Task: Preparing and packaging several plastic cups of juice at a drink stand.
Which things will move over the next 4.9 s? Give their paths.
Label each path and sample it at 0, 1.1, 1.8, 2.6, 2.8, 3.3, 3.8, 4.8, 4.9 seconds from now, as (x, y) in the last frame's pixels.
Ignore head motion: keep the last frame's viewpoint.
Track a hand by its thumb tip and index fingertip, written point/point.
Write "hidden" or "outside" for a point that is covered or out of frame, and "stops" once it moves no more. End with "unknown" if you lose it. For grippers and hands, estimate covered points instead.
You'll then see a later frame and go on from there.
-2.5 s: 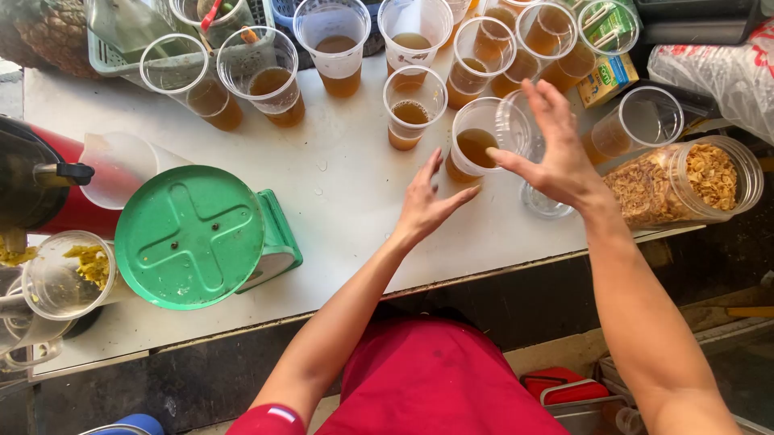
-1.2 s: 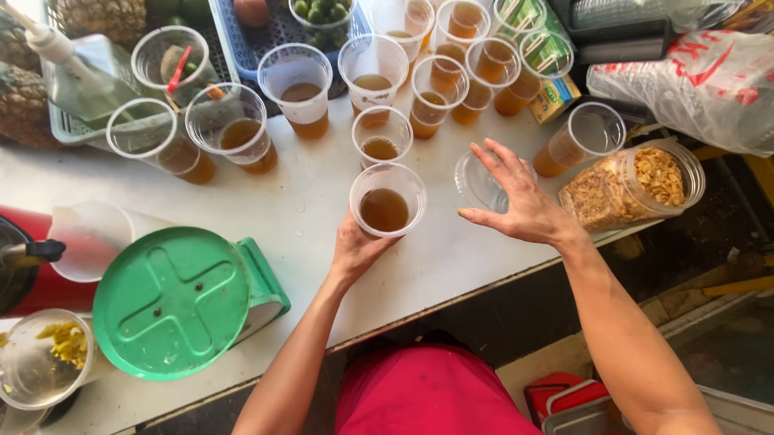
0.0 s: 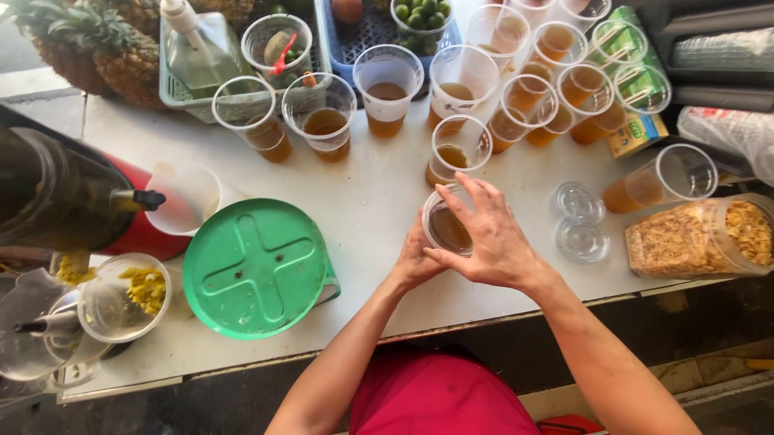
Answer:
wide plastic cup of juice: (452, 222) (447, 224) (491, 229) (523, 190) (528, 190) (532, 206) (536, 215) outside outside
wide clear plastic lid: (452, 217) (453, 221) (506, 227) (533, 188) (525, 183) (546, 201) (542, 211) outside outside
left hand: (468, 254)/(445, 198) (460, 254)/(446, 206) (507, 261)/(497, 218) (531, 229)/(529, 183) (536, 228)/(535, 187) (540, 233)/(543, 192) (538, 257)/(528, 195) (408, 225)/(393, 203) (406, 226)/(389, 200)
right hand: (433, 254)/(441, 187) (427, 262)/(440, 191) (481, 270)/(500, 198) (504, 198)/(544, 160) (498, 192)/(520, 159) (518, 216)/(531, 182) (522, 247)/(552, 179) unknown

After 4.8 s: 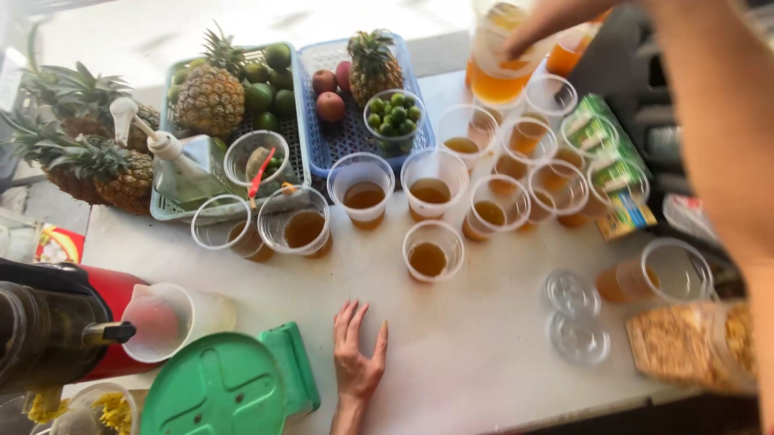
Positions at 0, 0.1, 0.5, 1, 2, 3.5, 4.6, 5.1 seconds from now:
wide plastic cup of juice: (474, 62) (470, 35) (424, 57) (419, 60) (427, 57) stops
wide clear plastic lid: (476, 30) outside (424, 36) (419, 39) (431, 33) stops
stack of clear plastic lids: hidden hidden hidden hidden hidden (766, 115) (521, 317) (535, 337)
left hand: (382, 328)/(364, 306) (380, 328)/(360, 303) (374, 328)/(343, 297) (376, 332)/(342, 304) (364, 302)/(345, 279) (376, 315)/(356, 291) (538, 327)/(519, 268) (557, 371)/(544, 284)

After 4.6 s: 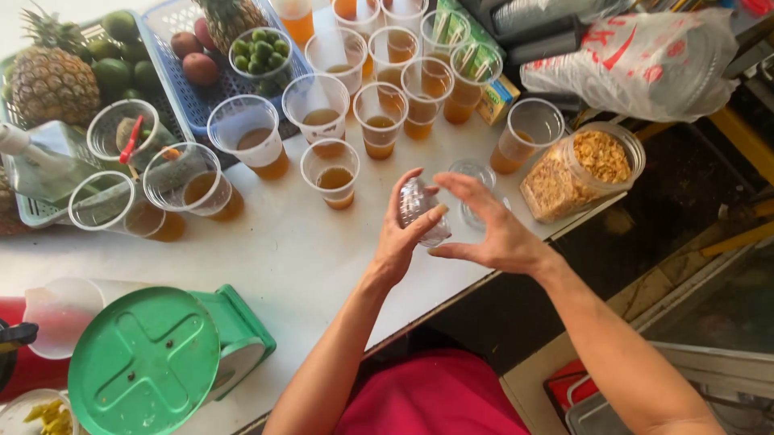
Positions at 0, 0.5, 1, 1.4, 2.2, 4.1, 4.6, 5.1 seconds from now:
tall plastic cup of juice: (527, 134) (527, 134) (527, 134) (515, 138) (391, 189) outside outside outside
clear plastic lid: hidden hidden (538, 120) (532, 120) (404, 178) outside outside hidden
stack of clear plastic lids: (422, 211) (430, 218) (400, 238) (386, 251) (368, 263) hidden (292, 296) (276, 258)
left hand: (433, 211)/(412, 171) (454, 240)/(431, 174) (414, 236)/(405, 201) (396, 242)/(390, 215) (375, 249)/(370, 228) unknown
right hand: (435, 259)/(434, 181) (437, 265)/(429, 191) (512, 148)/(534, 83) (500, 150)/(525, 95) (394, 209)/(380, 154) outside outside unknown

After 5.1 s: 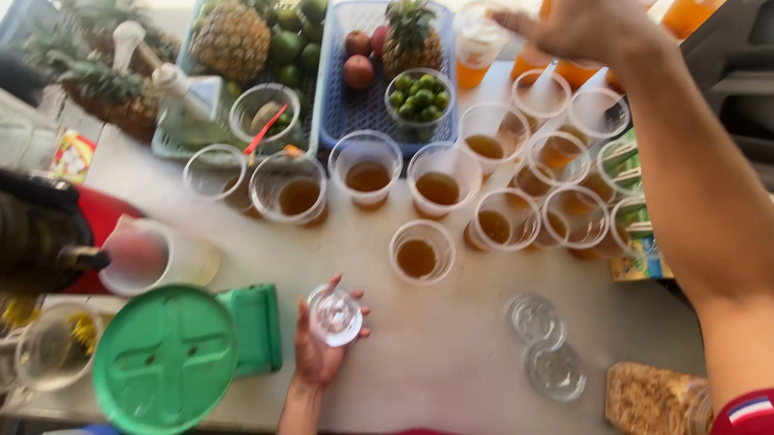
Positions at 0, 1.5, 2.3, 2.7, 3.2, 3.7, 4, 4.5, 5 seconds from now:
stack of clear plastic lids: (334, 314) (321, 404) outside outside outside outside outside outside outside
small plastic cup of juice: (420, 254) (434, 249) (499, 362) outside outside outside stops
clear plastic lid: hidden (459, 217) (505, 332) outside outside outside stops
left hand: (299, 302)/(339, 278) (299, 372)/(356, 361) outside/(452, 412) outside unknown

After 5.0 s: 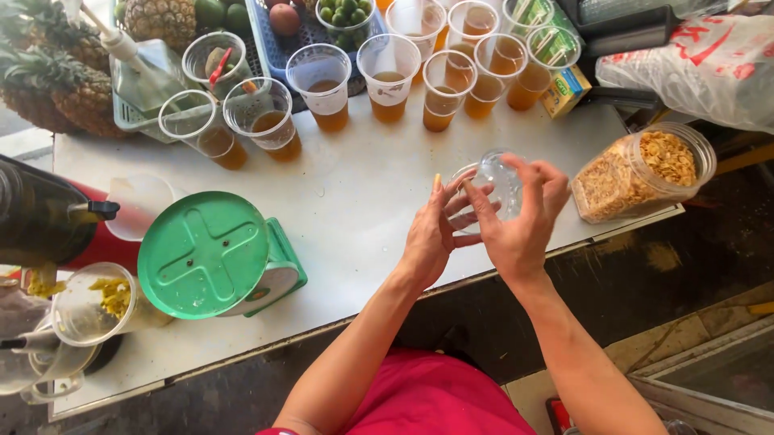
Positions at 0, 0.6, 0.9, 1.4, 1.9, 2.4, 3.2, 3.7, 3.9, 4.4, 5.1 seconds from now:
stack of clear plastic lids: (481, 196) (484, 177) (485, 167) (488, 173) (491, 172) (498, 171) (534, 178) (421, 243) (403, 233) (337, 234) (346, 237)
tall plastic cup of juice: (446, 88) (446, 88) (446, 88) (446, 88) (446, 88) (446, 88) (446, 88) (446, 88) (446, 88) (421, 107) (403, 143)
clear plastic lid: hidden hidden hidden hidden hidden hidden (488, 194) (453, 216) (432, 200) (425, 86) (402, 122)
left hand: (435, 181)/(473, 170) (457, 178)/(489, 170) (456, 176)/(488, 169) (463, 180)/(491, 169) (468, 179)/(491, 169) (470, 179)/(490, 166) (429, 190)/(431, 169) (422, 202)/(440, 217) (410, 195)/(417, 208) (352, 199)/(366, 202) (373, 199)/(379, 200)
right hand: (469, 191)/(492, 171) (476, 190)/(476, 185) (479, 201)/(479, 187) (482, 201)/(482, 188) (485, 201)/(485, 187) (486, 199)/(485, 190) (487, 205)/(481, 203) (483, 184)/(466, 181) (432, 215)/(427, 157) (410, 106)/(412, 51) (387, 153)/(386, 103)

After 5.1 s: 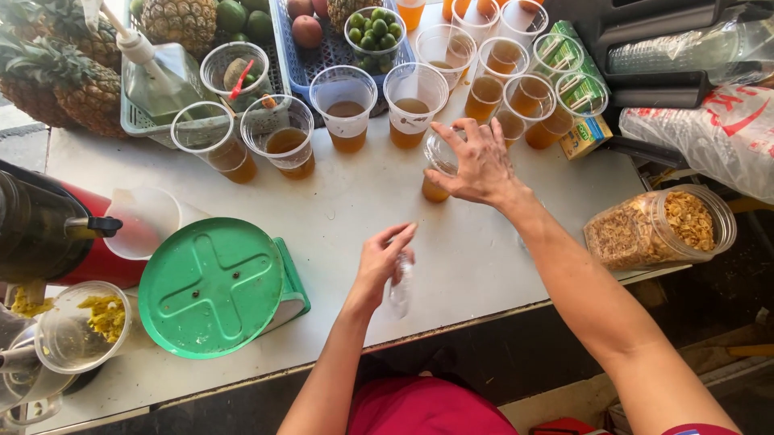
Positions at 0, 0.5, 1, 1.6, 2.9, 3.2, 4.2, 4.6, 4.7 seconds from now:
stack of clear plastic lids: (400, 285) (441, 235) (441, 235) (441, 235) (565, 97) (564, 128) (569, 131) (645, 213) (695, 303)
tall plastic cup of juice: (443, 163) (448, 161) (440, 161) (442, 148) (439, 160) (439, 161) (443, 161) (434, 167) (452, 182)
clear plastic lid: (449, 146) (453, 153) (443, 154) (442, 135) (440, 157) (441, 156) (446, 156) (440, 154) (455, 168)
tall plastic cup of juice: (568, 108) (568, 108) (568, 108) hidden (548, 116) (548, 146) (556, 150) (601, 220) (638, 300)
left hand: (413, 227)/(415, 224) (461, 188)/(427, 143) (453, 186)/(423, 146) (425, 245)/(433, 248) (460, 179)/(437, 125) (461, 179)/(439, 124) (461, 182)/(444, 123) (449, 178)/(450, 138) (457, 191)/(460, 148)
right hand: (429, 176)/(434, 124) (421, 180)/(448, 122) (423, 164)/(426, 128) (418, 284)/(448, 210) (543, 123)/(572, 49) (530, 155)/(558, 105) (548, 162)/(575, 107) (612, 250)/(664, 208) (652, 328)/(704, 273)

